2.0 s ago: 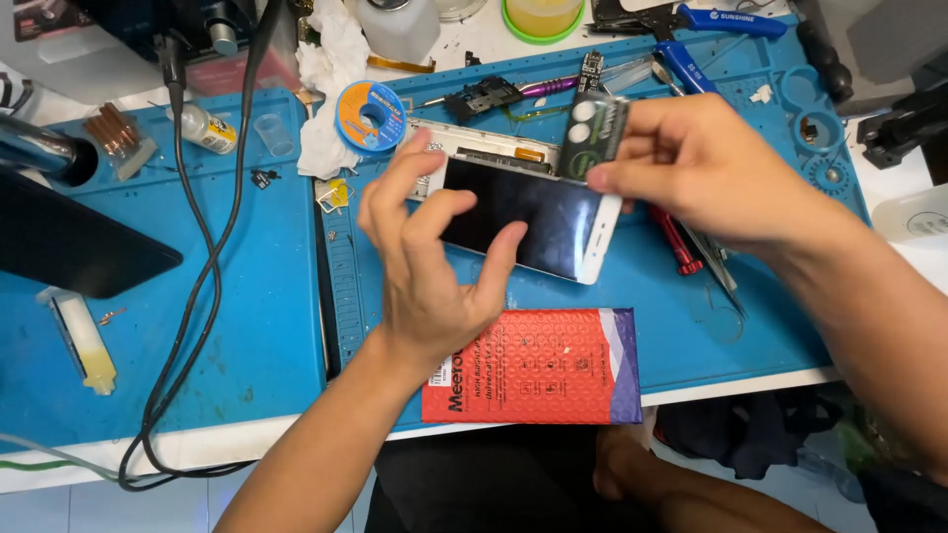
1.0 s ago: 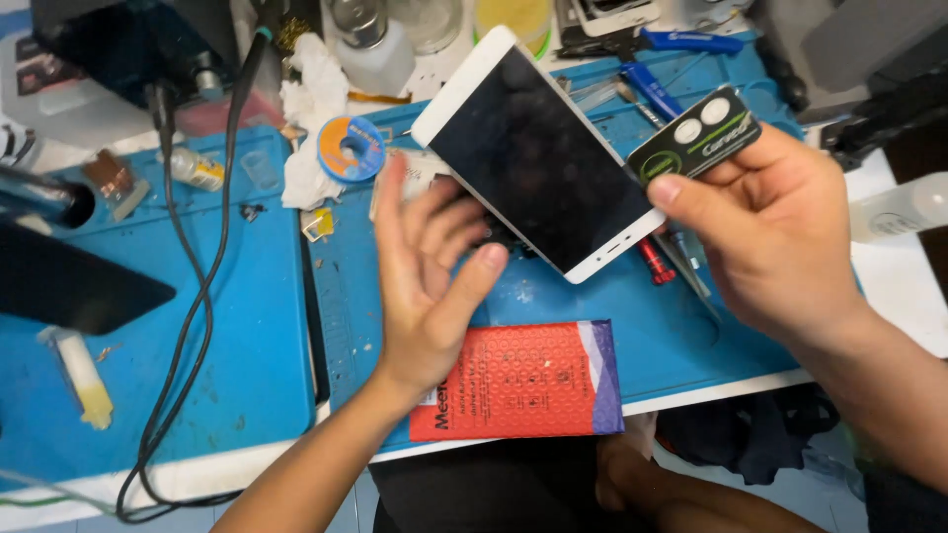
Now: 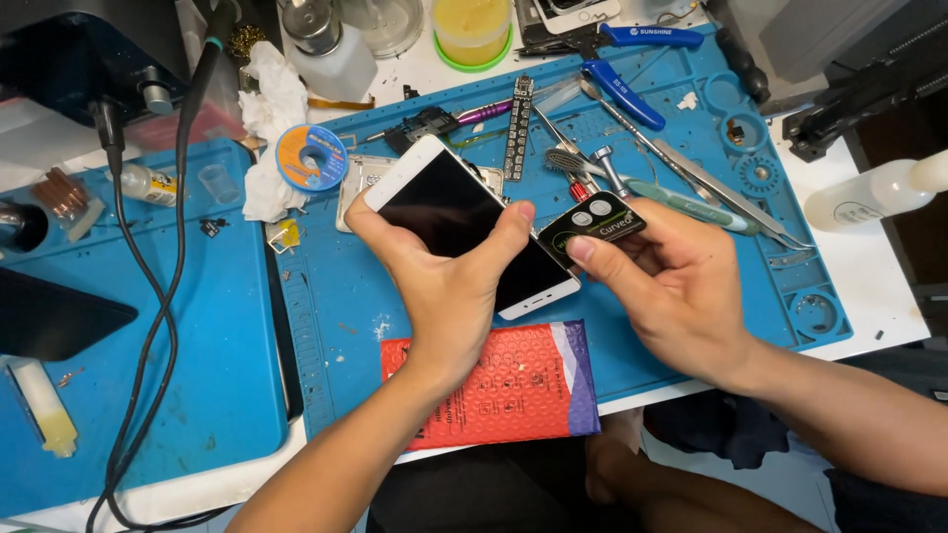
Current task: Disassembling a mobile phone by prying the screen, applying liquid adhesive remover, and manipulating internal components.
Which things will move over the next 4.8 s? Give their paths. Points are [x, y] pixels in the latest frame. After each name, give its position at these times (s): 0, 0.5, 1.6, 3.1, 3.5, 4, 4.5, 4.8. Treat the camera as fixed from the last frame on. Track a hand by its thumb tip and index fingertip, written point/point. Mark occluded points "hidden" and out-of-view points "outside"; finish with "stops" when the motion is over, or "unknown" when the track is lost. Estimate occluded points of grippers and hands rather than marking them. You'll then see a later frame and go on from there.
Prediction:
white phone screen assembly: [474, 227] [459, 227] [480, 224] [485, 229] [479, 226] [504, 234] [507, 223] [538, 244]
black Curved pry card: [591, 228] [579, 222] [595, 191] [596, 194] [591, 188] [612, 206] [626, 251] [646, 303]
translucent squeeze bottle with needle tip: [871, 194] [871, 194] [738, 265] [721, 291] [750, 293] [925, 182] [873, 189] [873, 189]
left hand: [519, 204]/[412, 185] [496, 198]/[384, 184] [496, 199]/[401, 181] [500, 203]/[418, 197] [494, 199]/[407, 188] [517, 204]/[443, 190] [534, 213]/[513, 176] [564, 228]/[556, 199]
right hand: [573, 248]/[577, 247] [568, 260]/[555, 222] [699, 293]/[732, 224] [694, 316]/[725, 253] [723, 328]/[753, 256] [868, 203]/outside [897, 383]/[912, 337] [624, 314]/[610, 316]

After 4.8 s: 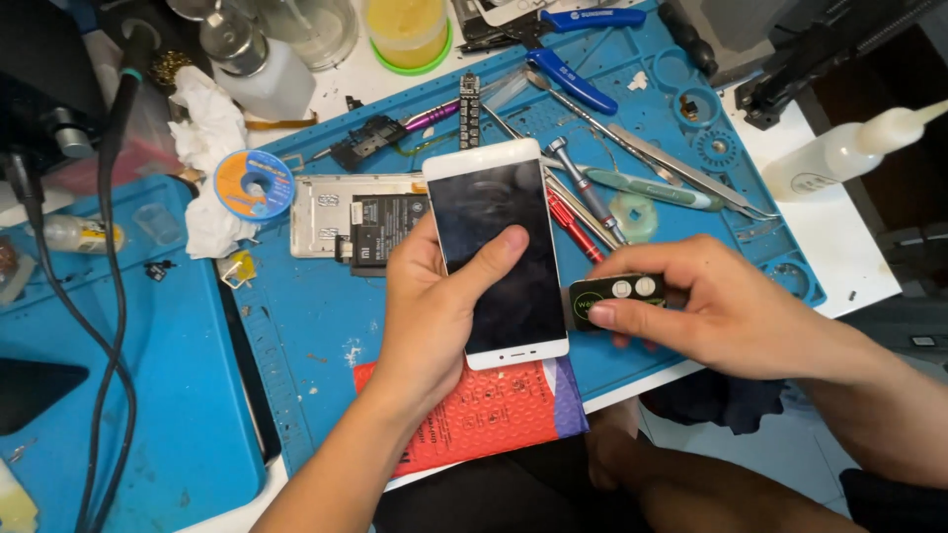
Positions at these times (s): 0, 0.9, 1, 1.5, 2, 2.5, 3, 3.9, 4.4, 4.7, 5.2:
white phone screen assembly: [496, 253] [495, 277] [496, 277] [504, 286] [510, 291] [500, 297] [512, 309] [527, 320] [534, 323] stops
black Curved pry card: [616, 299] [618, 297] [618, 297] [624, 285] [624, 276] [607, 285] [616, 309] [629, 288] [634, 280] [632, 278] [639, 262]
left hand: [520, 234]/[510, 204] [527, 240]/[539, 232] [523, 237]/[536, 229] [536, 251]/[538, 240] [544, 259]/[542, 244] [477, 229]/[482, 146] [419, 205]/[510, 205] [443, 228]/[518, 225] [457, 223]/[528, 228] [459, 234]/[527, 234] [455, 241]/[530, 241]
right hand: [595, 314]/[582, 316] [581, 299]/[576, 304] [585, 292]/[578, 301] [588, 278]/[584, 283] [591, 263]/[582, 271] [582, 276]/[570, 295] [588, 303]/[573, 332] [598, 278]/[588, 305] [600, 268]/[585, 294] [602, 265]/[587, 288] [613, 247]/[597, 272]

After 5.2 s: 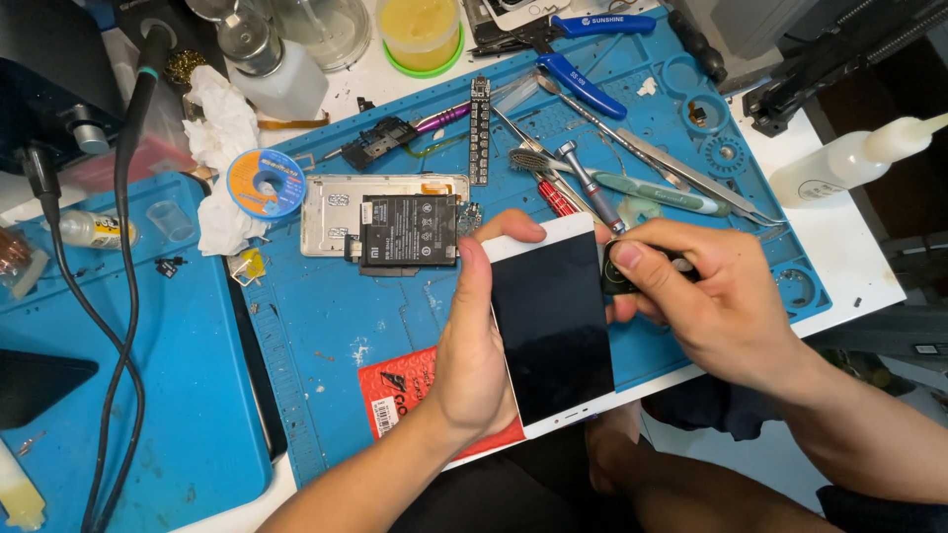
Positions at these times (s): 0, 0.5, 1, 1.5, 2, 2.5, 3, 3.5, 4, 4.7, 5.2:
white phone screen assembly: [551, 326] [553, 329] [541, 333] [526, 324] [537, 328] [503, 304] [536, 321] [543, 321] [533, 323] [496, 302] [480, 293]
black Curved pry card: [647, 265] [652, 278] [645, 285] [619, 327] [638, 291] [606, 331] [633, 268] [642, 262] [634, 260] [602, 348] [597, 349]
left hand: [467, 241]/[540, 242] [489, 225]/[569, 234] [488, 217]/[570, 239] [460, 208]/[532, 223] [467, 213]/[539, 230] [420, 196]/[487, 206] [469, 213]/[536, 223] [483, 211]/[560, 217] [471, 208]/[551, 218] [403, 193]/[477, 206] [386, 186]/[455, 196]
right hand: [622, 251]/[604, 275] [624, 264]/[632, 311] [615, 277]/[610, 310] [583, 322]/[600, 358] [607, 277]/[608, 318] [579, 322]/[574, 355] [605, 252]/[595, 283] [609, 245]/[603, 282] [603, 243]/[596, 275] [575, 341]/[588, 380] [565, 341]/[606, 386]

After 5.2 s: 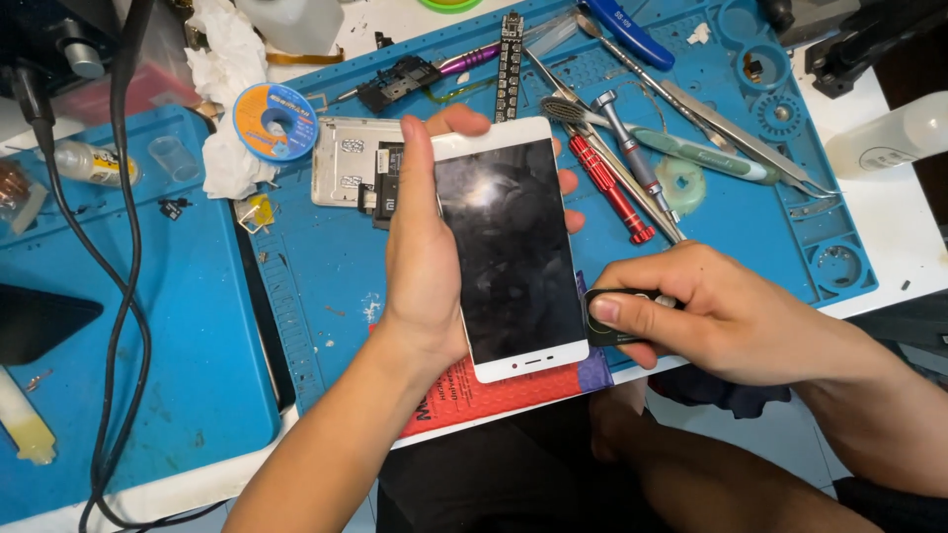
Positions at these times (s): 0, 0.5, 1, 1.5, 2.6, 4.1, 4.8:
black Curved pry card: [630, 317] [628, 314] [650, 300] [664, 330] [684, 341] [632, 404] [639, 380]
left hand: [412, 122]/[487, 138] [392, 121]/[461, 129] [393, 127]/[456, 145] [431, 151]/[473, 167] [434, 153]/[486, 181] [394, 155]/[462, 180] [414, 136]/[458, 179]
right hand: [596, 307]/[636, 356] [594, 300]/[644, 348] [627, 279]/[557, 247] [625, 370]/[594, 279] [623, 336]/[608, 301] [614, 354]/[584, 337] [603, 329]/[587, 299]

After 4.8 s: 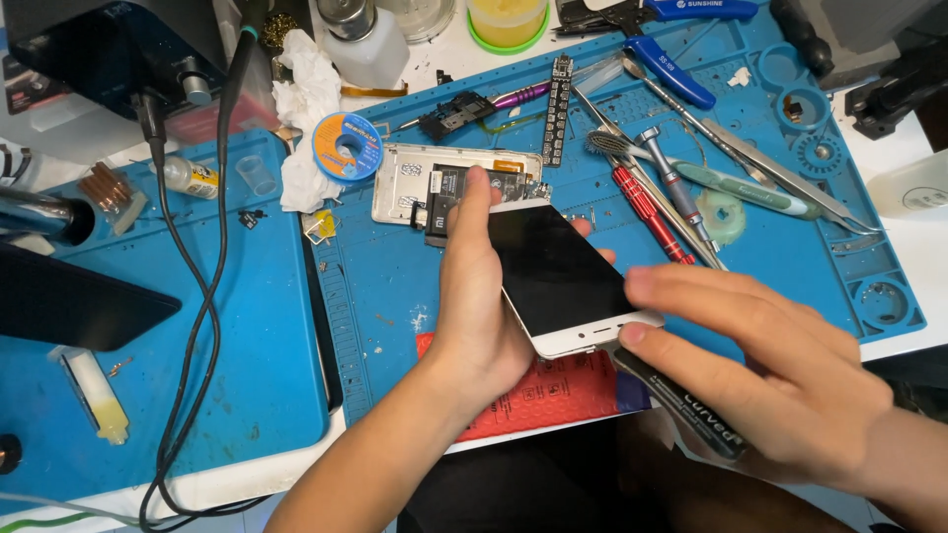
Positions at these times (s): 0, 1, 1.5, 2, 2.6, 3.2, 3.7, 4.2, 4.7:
white phone screen assembly: [563, 275] [671, 280] [672, 285] [656, 290] [657, 292] [661, 295] [668, 301] [658, 289] [630, 257]
black Curved pry card: [678, 401] [831, 252] [813, 262] [798, 270] [795, 276] [788, 274] [795, 282] [833, 323] [756, 323]
left hand: [475, 169]/[508, 208] [646, 284]/[629, 259] [731, 336]/[646, 219] [691, 302]/[646, 221] [684, 302]/[651, 228] [685, 304]/[660, 228] [687, 318]/[669, 232] [695, 317]/[653, 230] [657, 308]/[656, 224]
right hand: [644, 351]/[630, 322] [741, 253]/[745, 247] [729, 260]/[731, 247] [724, 267]/[725, 243] [718, 263]/[722, 245] [709, 273]/[709, 245] [717, 288]/[710, 282] [749, 318]/[734, 294] [687, 318]/[696, 293]

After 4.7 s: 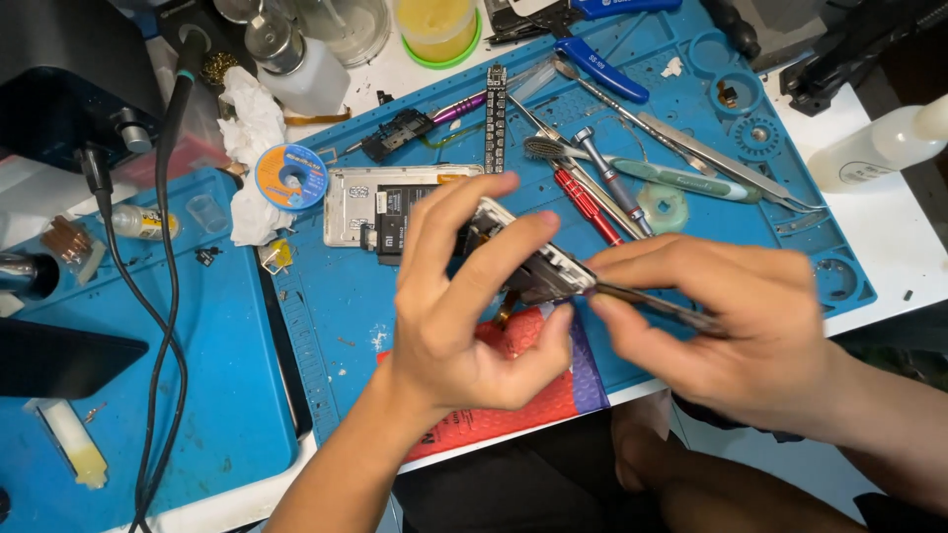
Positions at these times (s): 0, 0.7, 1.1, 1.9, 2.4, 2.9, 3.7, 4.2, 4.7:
white phone screen assembly: [530, 256] [510, 224] [505, 225] [513, 227] [515, 226] [498, 219] [498, 212] [482, 228] [481, 276]
black Curved pry card: [659, 308] [587, 305] [584, 306] [573, 317] [573, 321] [584, 288] [595, 262] [598, 299] [731, 257]
left hand: [566, 303]/[546, 222] [519, 263]/[534, 234] [488, 269]/[525, 233] [519, 271]/[525, 239] [518, 278]/[526, 235] [490, 297]/[525, 215] [475, 272]/[521, 182] [592, 312]/[510, 225] [535, 318]/[515, 310]
right hand: [597, 309]/[603, 284] [554, 275]/[554, 261] [555, 269]/[552, 260] [569, 285]/[553, 269] [564, 285]/[553, 271] [546, 256]/[548, 249] [554, 243]/[562, 224] [550, 274]/[556, 271] [760, 259]/[738, 253]

